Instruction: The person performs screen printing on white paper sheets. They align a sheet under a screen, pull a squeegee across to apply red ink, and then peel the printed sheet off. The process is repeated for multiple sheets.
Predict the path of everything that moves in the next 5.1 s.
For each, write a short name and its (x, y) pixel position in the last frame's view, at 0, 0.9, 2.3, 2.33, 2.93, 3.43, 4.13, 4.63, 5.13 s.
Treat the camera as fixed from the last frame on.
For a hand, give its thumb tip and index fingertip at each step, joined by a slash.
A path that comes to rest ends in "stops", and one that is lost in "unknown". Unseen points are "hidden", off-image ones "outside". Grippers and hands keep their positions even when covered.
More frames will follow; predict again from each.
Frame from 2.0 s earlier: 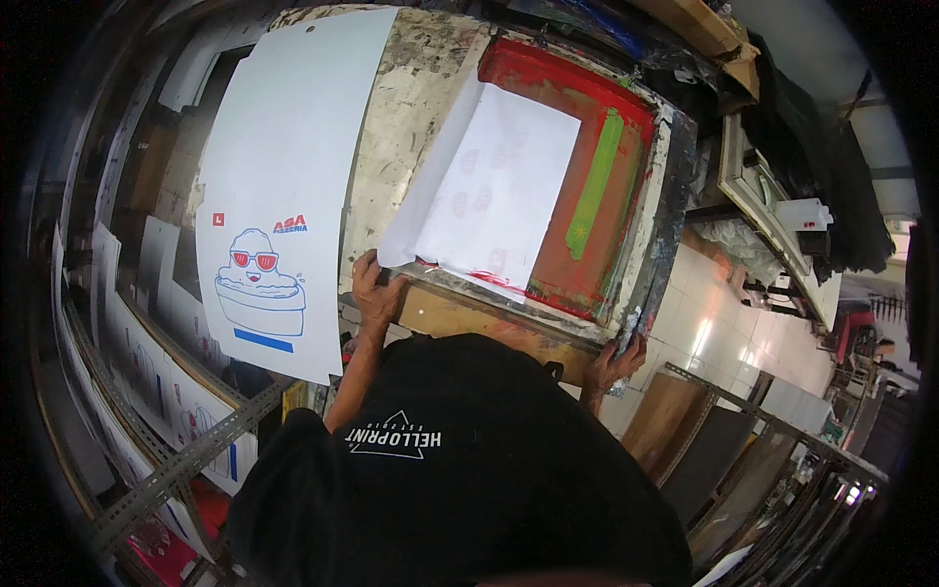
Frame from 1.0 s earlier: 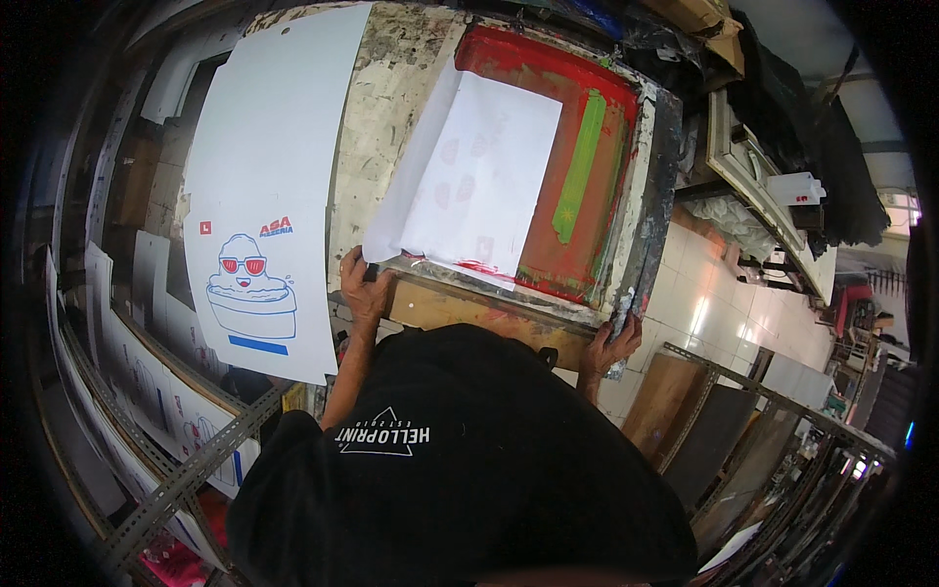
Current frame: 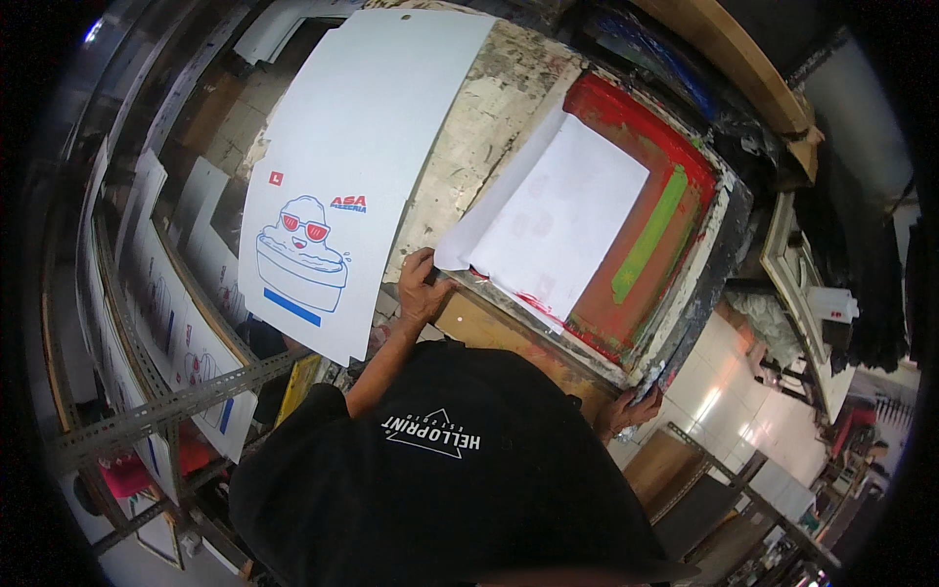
left hand: (450, 282)/(438, 258) (449, 280)/(437, 255) (447, 276)/(433, 248) (441, 274)/(425, 244) (459, 285)/(438, 258) stops

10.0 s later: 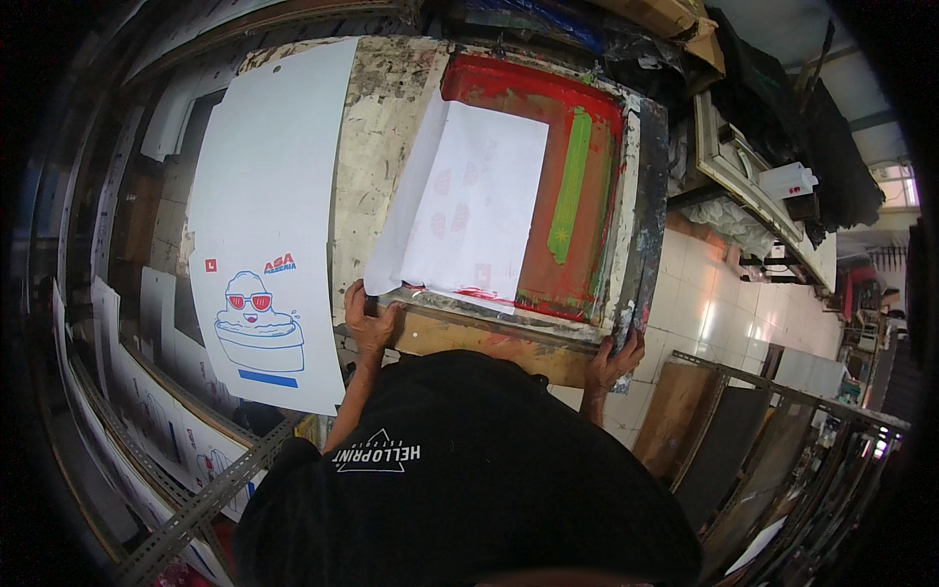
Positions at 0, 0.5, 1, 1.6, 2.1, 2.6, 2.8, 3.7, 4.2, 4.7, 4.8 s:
white paper sheet with red test prints and black lettering: (465, 204) (465, 204) (465, 204) (465, 204) (465, 204) (465, 204) (465, 204) (485, 206) stops
left hand: (397, 302)/(371, 282) (396, 303)/(371, 283) (397, 303)/(371, 283) (397, 303)/(371, 283) (395, 304)/(370, 283) (395, 298)/(371, 272) (392, 282)/(381, 272) (445, 294)/(434, 290) (438, 292)/(435, 288) (427, 293)/(429, 288) (428, 295)/(429, 291)

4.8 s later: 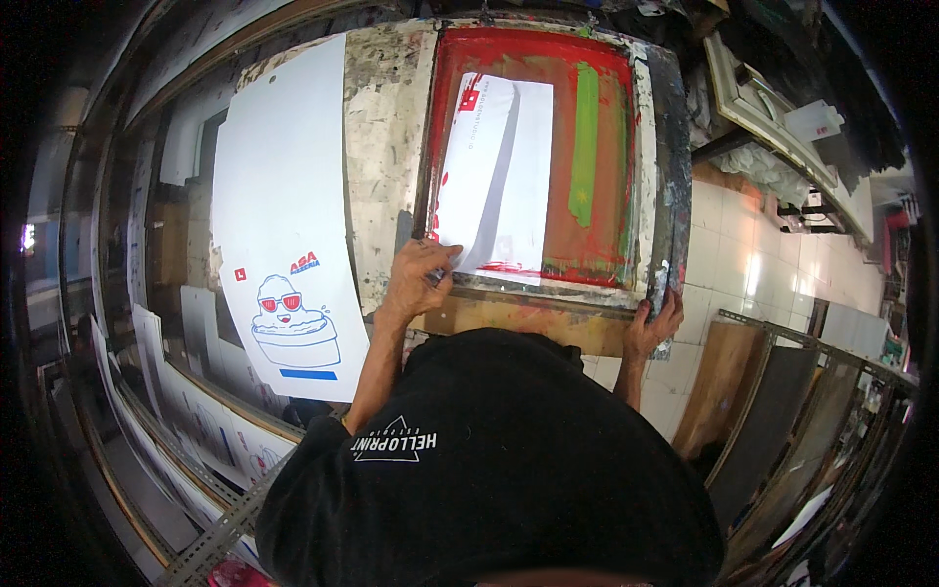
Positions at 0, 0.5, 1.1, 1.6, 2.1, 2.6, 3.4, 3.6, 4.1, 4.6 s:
white paper sheet with red test prints and black lettering: (496, 176) (498, 178) (497, 177) (494, 175) (488, 175) (484, 174) (477, 174) stops
left hand: (449, 274)/(449, 271) (447, 276)/(447, 273) (438, 277)/(441, 270) (425, 272)/(429, 264) (413, 269)/(407, 266) (409, 269)/(400, 266) (402, 274)/(389, 262) (400, 275)/(386, 266) (400, 290)/(381, 277) (400, 283)/(391, 279)

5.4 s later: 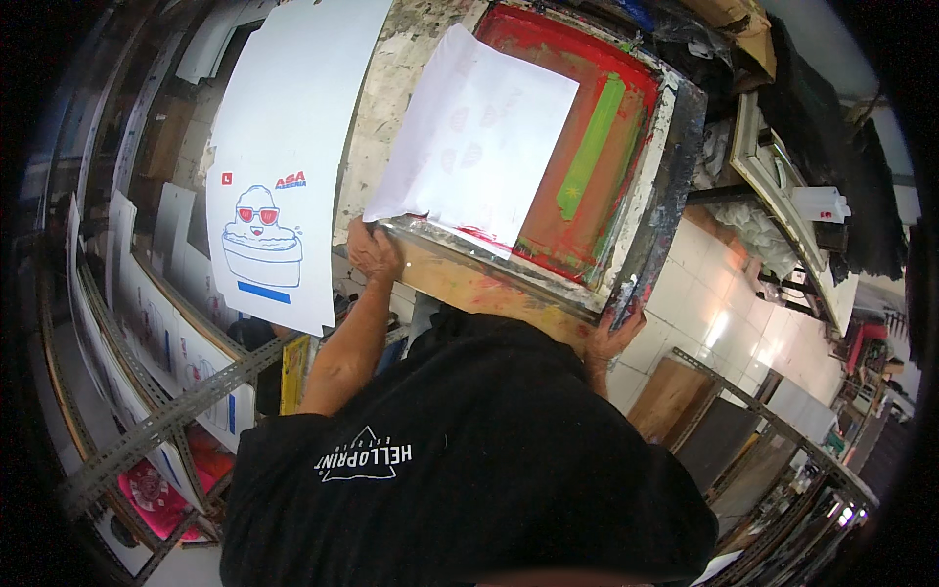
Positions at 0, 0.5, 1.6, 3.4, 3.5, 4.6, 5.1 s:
white paper sheet with red test prints and black lettering: (475, 141) (475, 141) (484, 154) (545, 174) (553, 173) (593, 199) (599, 204)
right hand: (612, 309)/(638, 300) (629, 311)/(641, 301) (451, 123)/(447, 116) (607, 184)/(599, 176) (612, 186)/(603, 178) (660, 253)/(654, 242) (666, 261)/(661, 250)

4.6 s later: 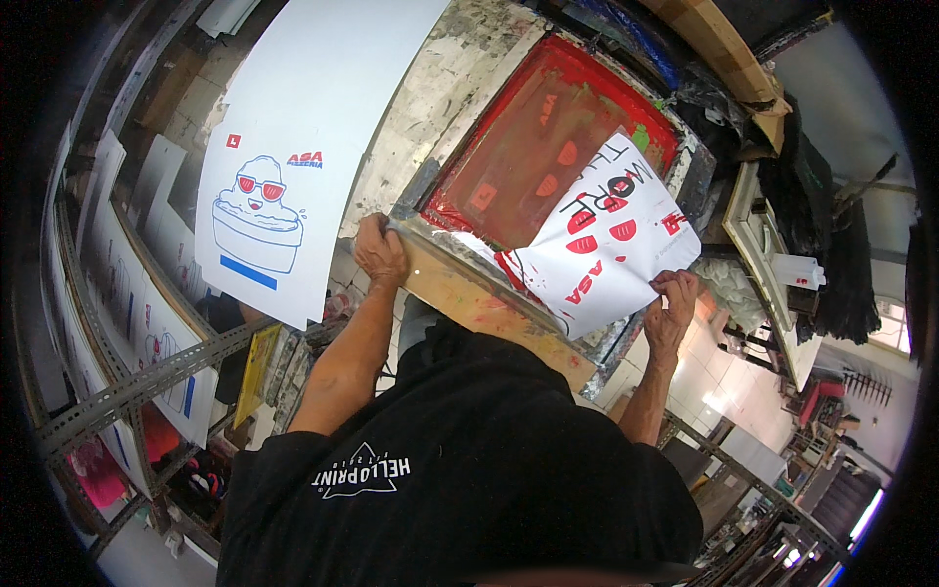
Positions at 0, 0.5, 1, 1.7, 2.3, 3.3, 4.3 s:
white paper sheet with red test prints and black lettering: (606, 239) (609, 244) (609, 249) (605, 249) (608, 244) (587, 257) (604, 241)
right hand: (663, 299)/(660, 288) (665, 306)/(664, 296) (661, 314)/(661, 305) (666, 314)/(665, 303) (677, 306)/(676, 296) (553, 252)/(548, 236) (596, 269)/(583, 261)

